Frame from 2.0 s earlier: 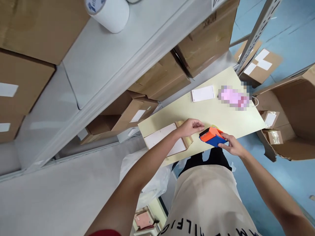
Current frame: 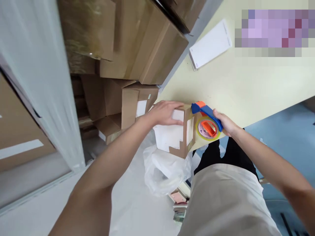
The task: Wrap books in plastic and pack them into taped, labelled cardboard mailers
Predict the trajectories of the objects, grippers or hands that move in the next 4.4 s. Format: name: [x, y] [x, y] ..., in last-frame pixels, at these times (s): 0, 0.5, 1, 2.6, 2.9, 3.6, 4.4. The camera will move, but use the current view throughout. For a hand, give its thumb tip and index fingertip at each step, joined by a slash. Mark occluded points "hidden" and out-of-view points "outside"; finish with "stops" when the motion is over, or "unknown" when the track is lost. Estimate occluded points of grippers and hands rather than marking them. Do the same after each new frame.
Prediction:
small cardboard mailer box: [175, 130] [178, 124] [177, 123] [174, 117] [175, 115] [174, 113] [163, 120]
orange and blue tape dispenser: [207, 121] [198, 102] [213, 129] [215, 122] [195, 93] [219, 141] [201, 98]
left hand: [184, 124]/[185, 104] [184, 108]/[176, 90] [183, 106]/[174, 87] [185, 103]/[163, 84] [188, 116]/[167, 95] [186, 111]/[167, 92] [189, 114]/[179, 97]
right hand: [211, 108]/[204, 116] [197, 106]/[198, 89] [220, 136]/[212, 112] [220, 132]/[218, 108] [200, 99]/[193, 79] [226, 151]/[220, 126] [205, 104]/[197, 85]

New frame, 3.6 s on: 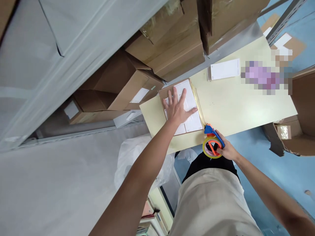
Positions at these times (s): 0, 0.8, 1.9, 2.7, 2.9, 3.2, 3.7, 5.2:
small cardboard mailer box: [182, 108] [172, 110] [168, 110] [159, 119] [159, 119] [159, 119] [159, 119] [172, 117]
orange and blue tape dispenser: [213, 142] [208, 102] [224, 113] [196, 115] [179, 121] [147, 107] hidden outside
left hand: [195, 109]/[184, 89] [197, 111]/[194, 96] [180, 111]/[179, 102] [191, 131]/[192, 113] [169, 137]/[180, 110] [117, 126]/[146, 97] outside [160, 133]/[156, 122]
right hand: [217, 151]/[215, 130] [212, 107]/[207, 92] [238, 125]/[233, 97] [204, 141]/[199, 143] [198, 151]/[201, 138] [191, 144]/[196, 89] unknown

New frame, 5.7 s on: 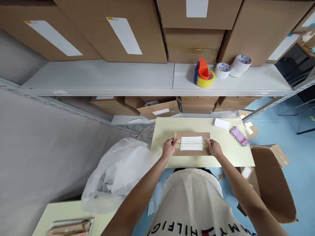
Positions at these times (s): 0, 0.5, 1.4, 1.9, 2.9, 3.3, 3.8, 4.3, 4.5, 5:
white adhesive label: [222, 124] [222, 124] [222, 124] [222, 124] [220, 125] [219, 123] [220, 124] [220, 121] [216, 118] [214, 121]
left hand: [178, 140]/[177, 144] [191, 150]/[189, 139] [218, 146]/[219, 140] [221, 137]/[218, 134] [217, 127]/[212, 129] [218, 127]/[213, 129] [217, 126]/[214, 129] [213, 117]/[213, 117] [213, 114]/[213, 110] [222, 121]/[221, 125]
right hand: [207, 140]/[208, 145] [200, 152]/[200, 142] [224, 144]/[222, 137] [219, 129]/[218, 123] [222, 132]/[217, 132] [220, 130]/[220, 125] [222, 131]/[218, 130] [226, 125]/[224, 119] [224, 122]/[222, 123] [223, 123]/[222, 124]

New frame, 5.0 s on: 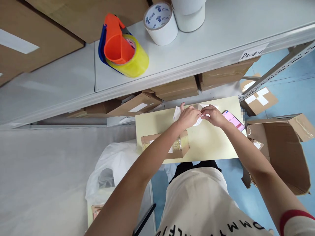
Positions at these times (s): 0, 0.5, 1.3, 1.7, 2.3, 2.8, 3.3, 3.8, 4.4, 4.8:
white adhesive label: [188, 116] [190, 117] [193, 120] [175, 149] [136, 179] [131, 187] [149, 184] [148, 185] [133, 178] [140, 168]
label backing paper: hidden hidden hidden hidden hidden hidden hidden hidden [124, 182] [116, 178]
left hand: [199, 114]/[199, 120] [198, 111]/[198, 115] [196, 110]/[198, 111] [153, 158]/[157, 147] [114, 200]/[125, 186] [98, 214]/[118, 198] [122, 212]/[136, 199] [141, 211]/[149, 199] [132, 195]/[136, 192] [105, 180]/[113, 178]
right hand: [200, 117]/[200, 118] [202, 120]/[202, 117] [200, 124]/[203, 108] [185, 149]/[191, 137] [130, 190]/[121, 187] [128, 197]/[119, 196] [143, 200]/[137, 198] [146, 208]/[150, 197] [133, 194]/[146, 186] [136, 172]/[149, 170]

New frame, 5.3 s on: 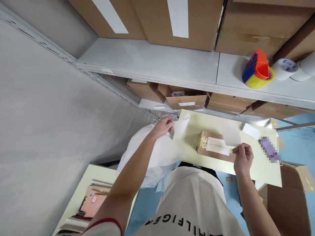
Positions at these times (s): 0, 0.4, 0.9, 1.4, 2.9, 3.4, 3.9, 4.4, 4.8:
white adhesive label: [231, 134] [223, 143] [220, 142] [232, 149] [218, 144] stops
label backing paper: [181, 127] [179, 96] hidden hidden hidden hidden hidden hidden hidden
left hand: [172, 124]/[171, 124] [173, 92]/[175, 91] [220, 158]/[214, 152] [222, 151]/[216, 152] [208, 143]/[207, 147] [206, 143]/[204, 146] [213, 150]/[213, 137] [213, 161]/[214, 147] [203, 149]/[196, 137]
right hand: [239, 143]/[238, 147] [233, 147]/[231, 150] [230, 146]/[228, 150] [243, 162]/[241, 153] [227, 147]/[225, 146] [227, 149]/[226, 145] [219, 152]/[220, 141] [217, 161]/[217, 147] [236, 160]/[240, 150]

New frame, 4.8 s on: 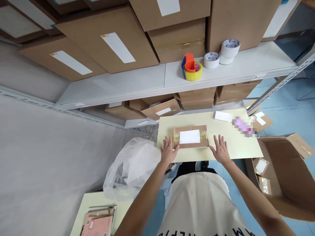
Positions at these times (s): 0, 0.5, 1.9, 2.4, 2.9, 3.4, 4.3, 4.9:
small cardboard mailer box: [190, 137] [190, 136] [292, 189] outside [294, 164] hidden hidden hidden
white adhesive label: [190, 136] [191, 137] [282, 194] outside [292, 160] hidden hidden hidden
left hand: [178, 145]/[171, 137] [183, 136]/[177, 135] [275, 177]/[270, 157] [308, 182]/[301, 160] [267, 158]/[266, 147] [219, 146]/[217, 139] [152, 229]/[147, 215] outside
right hand: [210, 145]/[213, 136] [201, 136]/[208, 132] unknown

